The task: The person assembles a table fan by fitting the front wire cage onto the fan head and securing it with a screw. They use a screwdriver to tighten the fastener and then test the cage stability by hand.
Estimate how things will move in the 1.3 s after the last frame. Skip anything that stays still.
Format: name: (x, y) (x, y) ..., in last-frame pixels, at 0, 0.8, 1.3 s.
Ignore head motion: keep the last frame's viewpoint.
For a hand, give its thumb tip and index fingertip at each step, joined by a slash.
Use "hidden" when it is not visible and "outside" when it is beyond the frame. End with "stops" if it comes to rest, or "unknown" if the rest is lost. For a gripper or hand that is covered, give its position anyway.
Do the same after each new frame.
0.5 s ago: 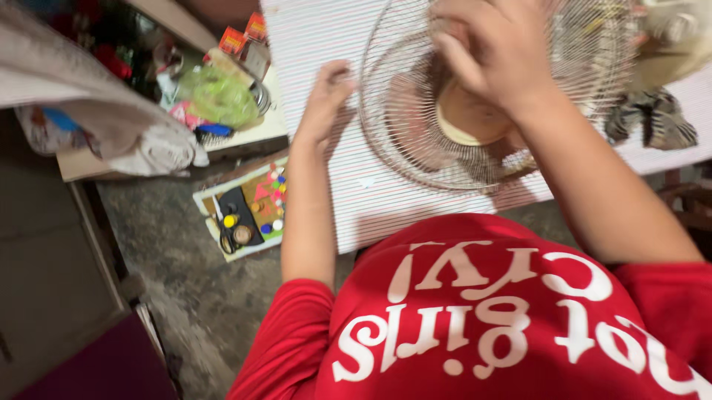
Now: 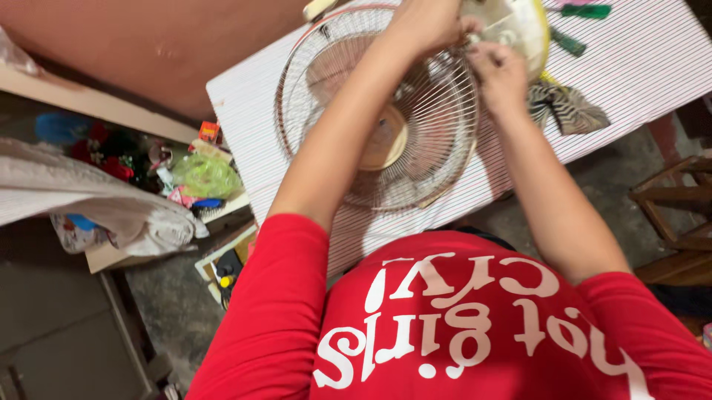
table fan with wire cage: (400, 100) (393, 96) (389, 91)
left hand: (466, 38)/(450, 20) (452, 35)/(447, 32) (242, 80)/(232, 73)
right hand: (473, 56)/(471, 49) (454, 67)/(451, 69) (471, 68)/(473, 67)

